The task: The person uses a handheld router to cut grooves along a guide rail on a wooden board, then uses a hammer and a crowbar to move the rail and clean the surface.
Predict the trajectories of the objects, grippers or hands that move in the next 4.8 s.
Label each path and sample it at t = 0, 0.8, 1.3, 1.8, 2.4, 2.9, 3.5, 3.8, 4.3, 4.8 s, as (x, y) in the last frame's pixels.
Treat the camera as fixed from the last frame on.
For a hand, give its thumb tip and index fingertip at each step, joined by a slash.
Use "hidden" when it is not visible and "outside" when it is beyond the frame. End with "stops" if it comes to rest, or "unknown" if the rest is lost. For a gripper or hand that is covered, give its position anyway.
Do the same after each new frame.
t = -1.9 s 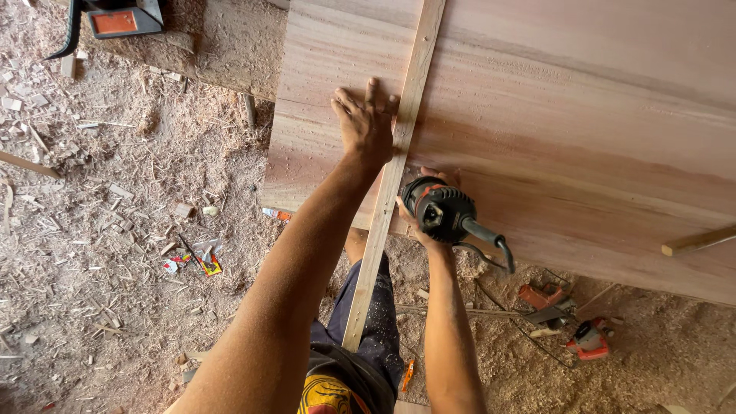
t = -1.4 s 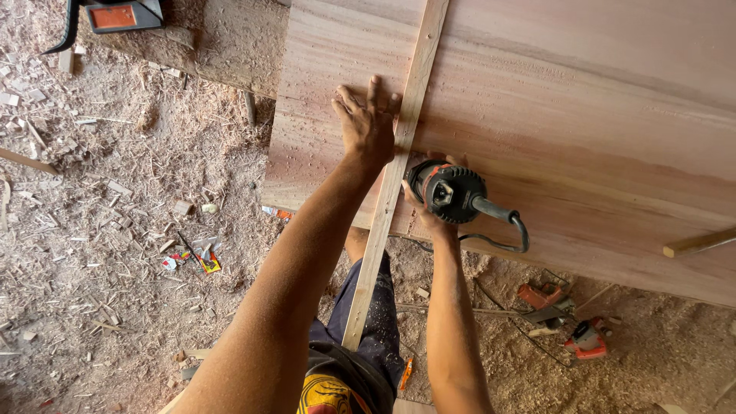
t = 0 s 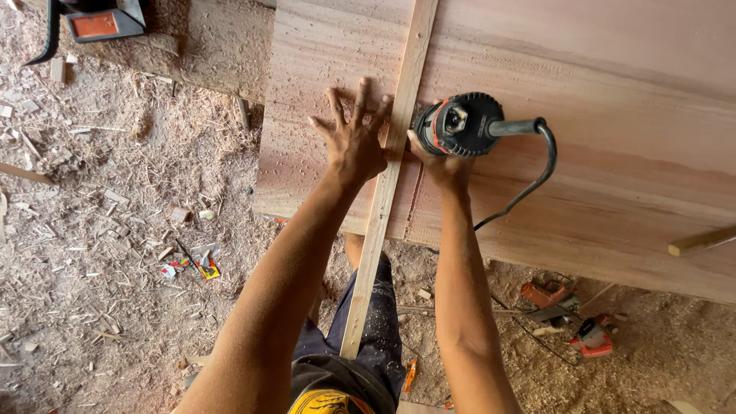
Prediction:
black and silver handheld router: (458, 125) (473, 66) (478, 35) (483, 4) outside outside outside outside stops
left hand: (390, 162)/(390, 98) (387, 143)/(391, 108) (386, 136)/(388, 103) (382, 132)/(384, 98) (380, 123)/(383, 88) (379, 116)/(381, 80) (385, 116)/(382, 78) (384, 113)/(382, 76) stops
right hand: (412, 140)/(436, 115) (421, 88)/(439, 75) (423, 61)/(454, 39) (424, 36)/(454, 13) outside outside outside outside outside outside

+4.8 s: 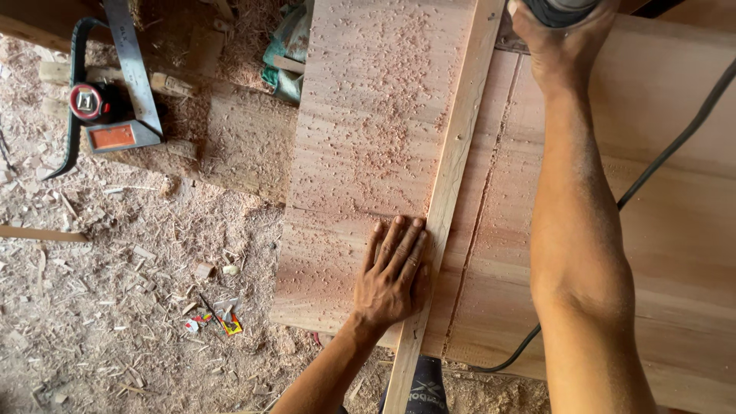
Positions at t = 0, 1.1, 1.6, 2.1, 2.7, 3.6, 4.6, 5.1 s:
black and silver handheld router: (559, 9) outside outside outside (657, 279) outside outside outside
left hand: (426, 265)/(424, 227) (425, 264)/(422, 227) (424, 264)/(422, 227) (423, 269)/(417, 231) (430, 274)/(420, 236) outside outside outside
right hand: (519, 12)/outside (513, 0)/outside outside outside (646, 247)/(636, 211) outside outside outside

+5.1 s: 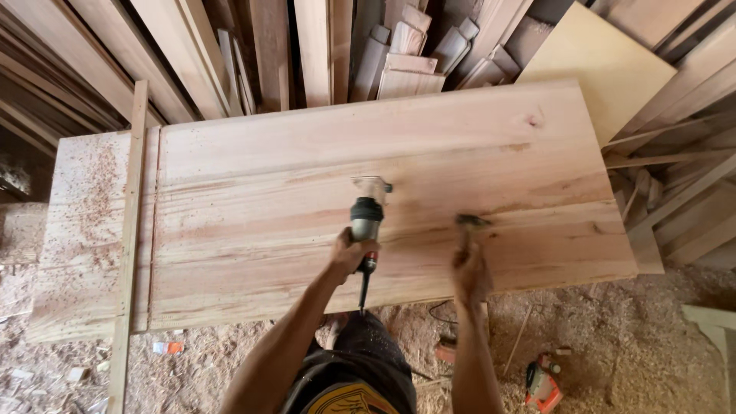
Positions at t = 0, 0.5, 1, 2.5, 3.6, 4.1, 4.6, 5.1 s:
black and silver handheld router: (367, 223) (445, 166) (441, 164) hidden (318, 182) stops
wooden-handled hammer: (466, 236) (500, 226) (472, 212) hidden (354, 208) stops
dark teal crowbar: outside outside outside outside outside outside (17, 220) (58, 255)
left hand: (378, 246)/(367, 233) (453, 200)/(431, 190) (447, 195)/(421, 187) (182, 396)/(175, 400) (59, 313)/(69, 311) outside outside (39, 287)/(56, 290)
right hand: (460, 244)/(464, 247) (490, 247)/(500, 247) (464, 231)/(480, 225) (222, 371)/(222, 362) (231, 409)/(247, 398) (196, 345)/(214, 333) (181, 343)/(193, 333) (113, 320)/(122, 314)

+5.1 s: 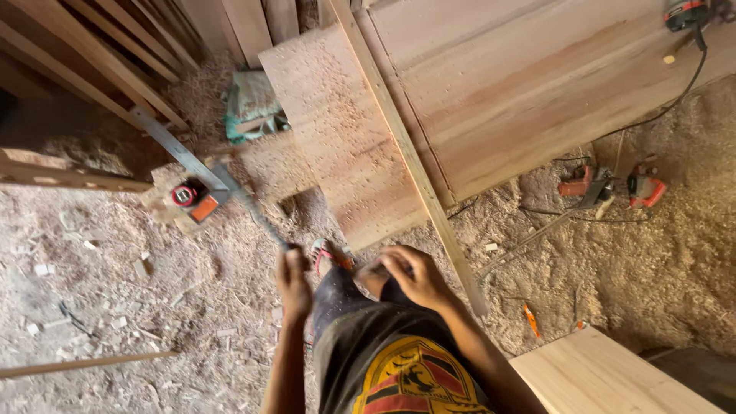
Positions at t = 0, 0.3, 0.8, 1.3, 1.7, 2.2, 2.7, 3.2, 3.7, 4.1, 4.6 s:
long thin wooden guide rail: (401, 138) (401, 138) (401, 138) (401, 138) (401, 138) (401, 138) (401, 138) (401, 138) (401, 138) (401, 138) (413, 105)
dark teal crowbar: (262, 221) (511, 215) (553, 240) (570, 224) (554, 240) (538, 248) (518, 256) (545, 244) (465, 62) (411, 15) (408, 30)
left hand: (294, 253)/(303, 252) (468, 296)/(468, 283) (450, 196)/(443, 185) (447, 153)/(441, 122) (456, 154)/(442, 115) (452, 159)/(434, 117) (447, 159)/(430, 116) (446, 154)/(427, 114) (438, 155)/(398, 119) (440, 151)/(394, 112) (442, 150)/(400, 108)
right hand: (388, 262)/(383, 255) (468, 252)/(461, 253) (519, 271)/(519, 271) (527, 258)/(529, 265) (523, 273)/(519, 286) (514, 283)/(512, 292) (501, 292)/(500, 296) (522, 273)/(525, 288) (463, 89)/(469, 105) (419, 30)/(424, 38) (422, 52)/(428, 72)

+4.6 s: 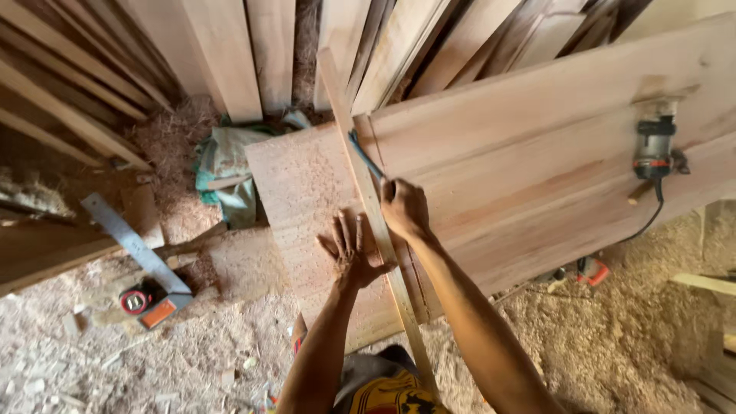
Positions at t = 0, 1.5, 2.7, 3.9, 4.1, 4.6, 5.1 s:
long thin wooden guide rail: (374, 209) (342, 238) (375, 218) (367, 242) (372, 244) stops
dark teal crowbar: (374, 168) (464, 401) (462, 388) (519, 278) stops
left hand: (396, 269)/(359, 217) (383, 254)/(353, 238) (399, 242)/(376, 233) (390, 246)/(375, 248) (384, 228)/(366, 219) (405, 228)/(379, 198) (405, 229)/(373, 196)
right hand: (387, 181)/(391, 199) outside outside (449, 358)/(462, 356) (423, 386)/(447, 379) (434, 392)/(450, 375) (439, 391)/(455, 373)

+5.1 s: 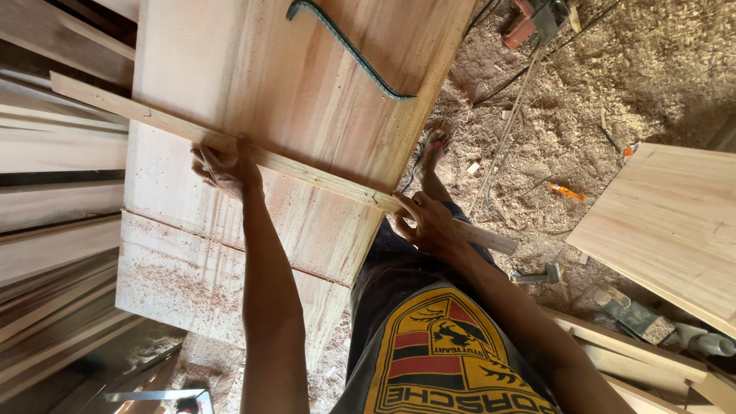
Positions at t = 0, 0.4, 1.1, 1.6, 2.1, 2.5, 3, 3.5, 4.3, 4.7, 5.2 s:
long thin wooden guide rail: (279, 163) (286, 171) (284, 167) (279, 165) (276, 162) (273, 160) (268, 161) (273, 169) (246, 157) (241, 149) (232, 153)
wooden-handled hammer: outside outside outside outside outside outside outside outside outside (190, 123) (173, 108)
left hand: (245, 134)/(196, 144) (240, 134)/(198, 146) (244, 132)/(197, 141) (240, 133)/(197, 141) (235, 133)/(193, 141) (234, 131)/(192, 137) (230, 132)/(189, 139) (236, 140)/(194, 149) (231, 138)/(190, 147) (237, 140)/(190, 146) (223, 140)/(186, 149)
right hand: (396, 220)/(396, 192) (394, 221)/(392, 194) (397, 224)/(396, 197) (399, 222)/(395, 196) (395, 218)/(394, 190) (396, 219)/(395, 190) (426, 105)/(431, 108) outside outside (181, 133)/(193, 130) (170, 127)/(166, 107)

